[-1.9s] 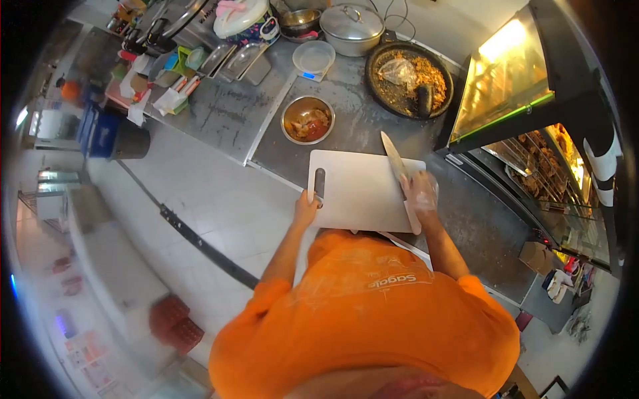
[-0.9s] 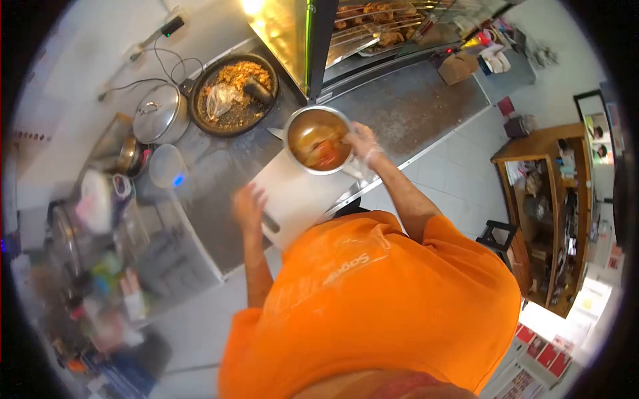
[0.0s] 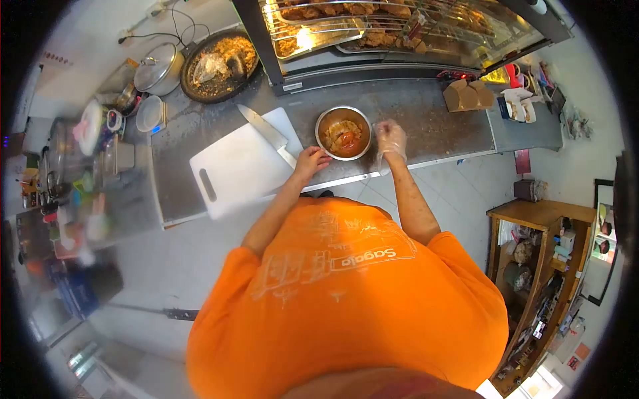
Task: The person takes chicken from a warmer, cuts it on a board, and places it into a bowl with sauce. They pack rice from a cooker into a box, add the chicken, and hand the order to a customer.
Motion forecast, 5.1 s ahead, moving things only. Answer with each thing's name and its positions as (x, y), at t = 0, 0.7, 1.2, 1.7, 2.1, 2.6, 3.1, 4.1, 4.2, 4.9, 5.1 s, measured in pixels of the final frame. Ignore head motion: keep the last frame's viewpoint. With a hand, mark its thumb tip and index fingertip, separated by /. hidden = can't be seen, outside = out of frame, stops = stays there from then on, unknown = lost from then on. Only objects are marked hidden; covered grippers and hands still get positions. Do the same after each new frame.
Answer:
white cutting board: (246, 163) (242, 160) (229, 142) stops
paper-lined takeaway box: (95, 224) (95, 224) (95, 224) (95, 224) (95, 224) (95, 224) (95, 224) (102, 240) (116, 243) (266, 202) (396, 169)
paper-lined takeaway box: (102, 220) (102, 220) (102, 220) (102, 220) (102, 220) (102, 220) (102, 220) (153, 255) (188, 280) (400, 218) (439, 184)
left hand: (324, 149)/(325, 148) (199, 184)/(191, 184) (180, 154)/(174, 159) (283, 167)/(277, 162) (236, 197)/(235, 196) (165, 257)/(170, 254) (134, 279)/(137, 277) (114, 252)/(113, 249) (130, 258)/(129, 256) (273, 227)/(271, 221) (381, 196)/(375, 188)
right hand: (381, 125)/(383, 128) (347, 137)/(341, 116) (347, 131)/(343, 118) (364, 117)/(364, 114) (311, 129)/(314, 128) (176, 218)/(179, 215) (99, 239)/(103, 233) (161, 285)/(159, 282) (190, 301)/(187, 298) (377, 250)/(378, 247) (423, 219)/(424, 216)

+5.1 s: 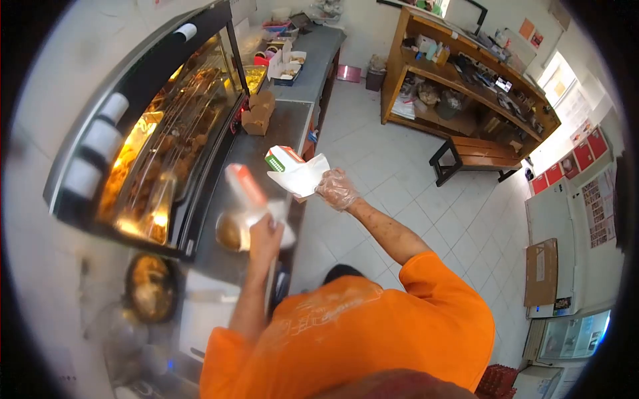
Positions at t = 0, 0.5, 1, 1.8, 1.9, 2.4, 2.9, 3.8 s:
paper-lined takeaway box: (257, 204) (252, 182) (246, 136) hidden hidden hidden hidden hidden
paper-lined takeaway box: (297, 172) (271, 141) (266, 124) hidden hidden hidden hidden hidden
left hand: (279, 223)/(272, 226) (270, 176)/(266, 182) (255, 128)/(250, 129) (384, 59)/(381, 55) (385, 50)/(382, 47) (423, 14)/(422, 11) (429, 4)/(427, 3) outside
right hand: (324, 193)/(322, 192) (295, 147)/(296, 146) (304, 124)/(293, 118) (413, 91)/(414, 91) (417, 84)/(417, 85) (465, 40)/(466, 41) (464, 20)/(465, 20) (463, 22)/(464, 21)

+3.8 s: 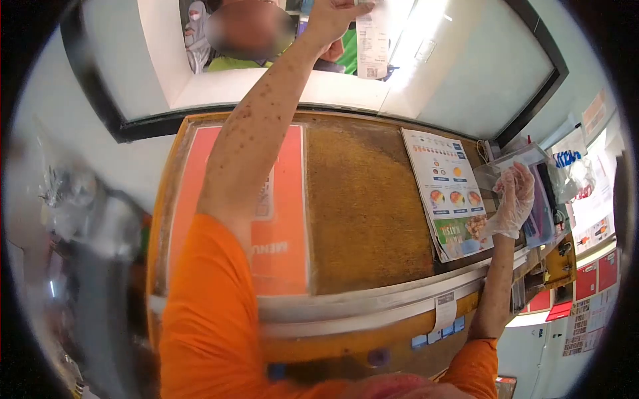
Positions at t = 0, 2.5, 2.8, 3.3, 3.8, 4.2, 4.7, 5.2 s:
long paper receipt: (372, 40) hidden (387, 348) (386, 332) (378, 338) (379, 338) (380, 332) (380, 332)

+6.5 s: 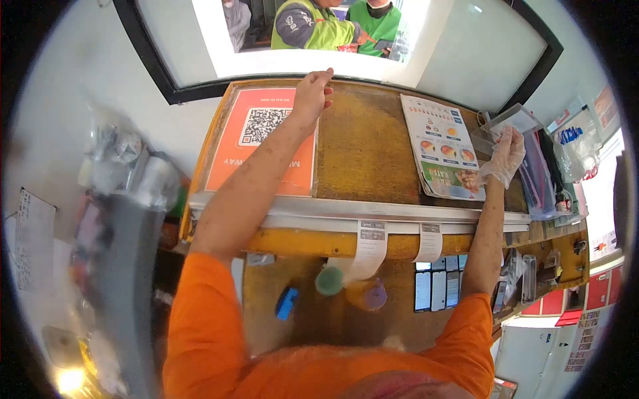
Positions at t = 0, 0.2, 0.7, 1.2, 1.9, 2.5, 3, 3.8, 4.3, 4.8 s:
left hand: (332, 75)/(333, 80) (332, 74)/(335, 80) (332, 72)/(335, 79) (330, 69)/(334, 79) (330, 68)/(334, 79) (331, 70)/(336, 80) (333, 72)/(335, 80) (309, 299)/(305, 286) (352, 286)/(343, 270) (359, 278)/(343, 269)

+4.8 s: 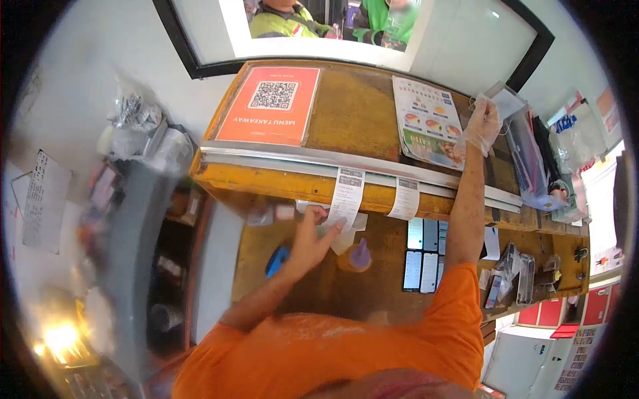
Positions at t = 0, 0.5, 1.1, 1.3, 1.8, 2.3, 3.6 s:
left hand: (339, 225)/(325, 215) (314, 239)/(306, 231) (258, 307)/(257, 302) (240, 311)/(242, 307) (187, 378)/(195, 377) (169, 389)/(175, 388) outside
right hand: (480, 98)/(481, 100) (488, 99)/(487, 101) (413, 261)/(407, 255) (278, 297)/(274, 293) (140, 340)/(144, 334) (110, 363)/(109, 358) outside

